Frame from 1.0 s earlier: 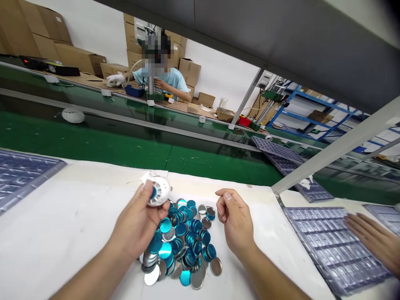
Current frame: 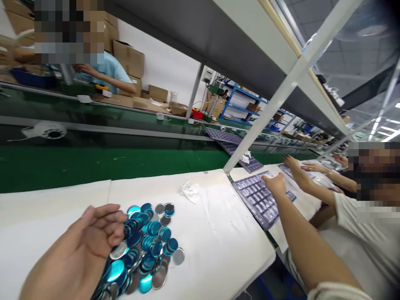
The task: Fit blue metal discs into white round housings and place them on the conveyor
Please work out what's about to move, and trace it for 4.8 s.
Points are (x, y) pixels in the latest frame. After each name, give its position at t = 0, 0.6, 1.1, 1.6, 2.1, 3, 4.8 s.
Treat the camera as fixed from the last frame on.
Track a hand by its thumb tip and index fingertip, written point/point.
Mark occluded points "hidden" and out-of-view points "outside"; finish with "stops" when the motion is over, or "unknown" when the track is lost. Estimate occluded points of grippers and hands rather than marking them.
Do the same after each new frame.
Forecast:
white round housing: (267, 176) (119, 220) (122, 231) (129, 233) (127, 235) (125, 253) (54, 152)
blue metal disc: hidden hidden (159, 208) (150, 237) (144, 240) (136, 265) hidden
left hand: (105, 212)/(117, 211) (106, 215)/(132, 215) (113, 213)/(133, 211) (130, 219)/(138, 213) (130, 218)/(139, 216) (130, 252)/(144, 229) (122, 219)/(113, 242)
right hand: (264, 173)/(273, 170) (158, 212)/(151, 200) (163, 204)/(158, 212) (152, 241)/(146, 236) (151, 237)/(139, 235) (133, 271)/(130, 228) (262, 174)/(273, 170)

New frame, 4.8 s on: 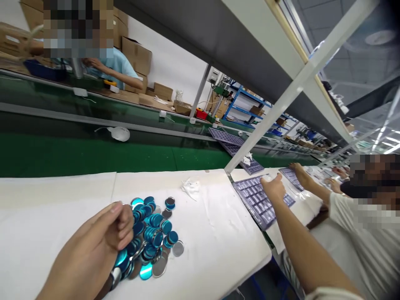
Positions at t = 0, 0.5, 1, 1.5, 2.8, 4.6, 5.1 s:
white round housing: (267, 178) (128, 221) (129, 217) (135, 219) (141, 223) (142, 235) (69, 172)
blue metal disc: hidden hidden (173, 209) (159, 231) (156, 248) hidden hidden
left hand: (129, 207)/(119, 228) (133, 204)/(149, 201) (124, 204)/(142, 208) (142, 210)/(149, 225) (151, 241)/(160, 218) (184, 269)/(178, 226) unknown
right hand: (263, 176)/(274, 173) (155, 226)/(164, 185) (175, 202)/(168, 207) (166, 232)/(161, 226) (158, 248)/(149, 215) (181, 206)/(154, 232) (254, 174)/(260, 170)

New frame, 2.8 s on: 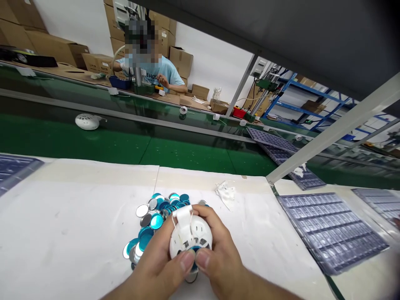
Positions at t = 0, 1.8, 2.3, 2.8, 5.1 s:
white round housing: (191, 239) hidden (127, 166) (91, 114) (91, 114)
white round housing: hidden (316, 211) (302, 197) (296, 191) (188, 237)
left hand: (190, 245)/(197, 219) (218, 283)/(212, 231) unknown
right hand: (198, 259)/(187, 214) (221, 213)/(191, 234) (315, 188)/(326, 184) (290, 187)/(311, 180) (196, 247)/(181, 210)

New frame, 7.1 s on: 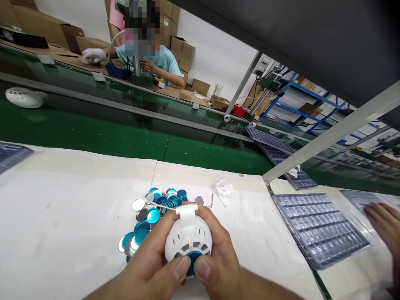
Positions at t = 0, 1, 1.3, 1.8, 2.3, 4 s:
white round housing: (189, 241) (189, 241) (186, 234) (152, 196) (136, 178) (115, 106)
white round housing: hidden (325, 212) (325, 212) (324, 203) (323, 200) (179, 212)
blue metal disc: (193, 262) (188, 251) (181, 239) (151, 198) (132, 171) hidden
left hand: (187, 252)/(193, 215) (192, 239)/(191, 209) (182, 219)/(190, 205) unknown
right hand: (201, 269)/(186, 212) (172, 269)/(185, 213) (184, 253)/(179, 205) (299, 189)/(305, 184) (309, 195)/(326, 193) (188, 226)/(180, 220)

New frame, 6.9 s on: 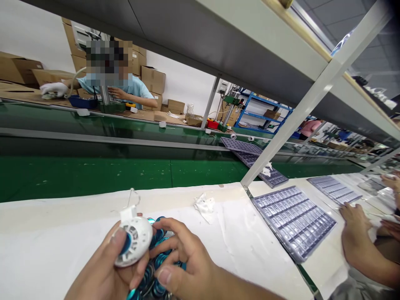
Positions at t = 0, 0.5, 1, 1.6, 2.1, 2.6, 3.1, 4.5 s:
white round housing: (132, 240) (135, 152) stops
white round housing: hidden hidden hidden hidden (289, 195) (262, 195) (138, 235) (156, 250)
left hand: (124, 221)/(138, 222) (113, 217)/(126, 207) (123, 221)/(135, 214) (130, 225)/(141, 220) unknown
right hand: (155, 288)/(160, 225) (160, 268)/(160, 228) (161, 262)/(151, 252) (162, 260)/(151, 274) (276, 190)/(282, 184) (255, 195)/(272, 183) (183, 238)/(173, 234) (170, 259)/(168, 256)

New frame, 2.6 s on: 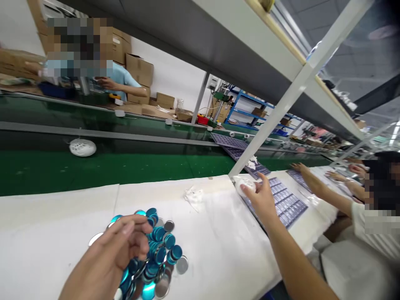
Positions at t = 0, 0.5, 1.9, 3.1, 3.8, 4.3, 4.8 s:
white round housing: (245, 184) (127, 225) (145, 237) (143, 257) (134, 237) (100, 175) (100, 175)
white round housing: hidden hidden hidden (270, 171) (270, 171) (270, 171) (259, 189)
blue metal disc: hidden hidden (159, 242) (146, 272) (133, 234) (103, 180) (103, 180)
left hand: (142, 225)/(148, 220) (117, 215)/(133, 214) (141, 227)/(148, 222) (141, 251)/(145, 234) (136, 223)/(139, 237) unknown
right hand: (239, 185)/(254, 174) (172, 226)/(162, 223) (159, 243)/(158, 240) (146, 274)/(138, 232) (160, 231)/(157, 208) (240, 179)/(243, 171) (249, 183)/(262, 175)

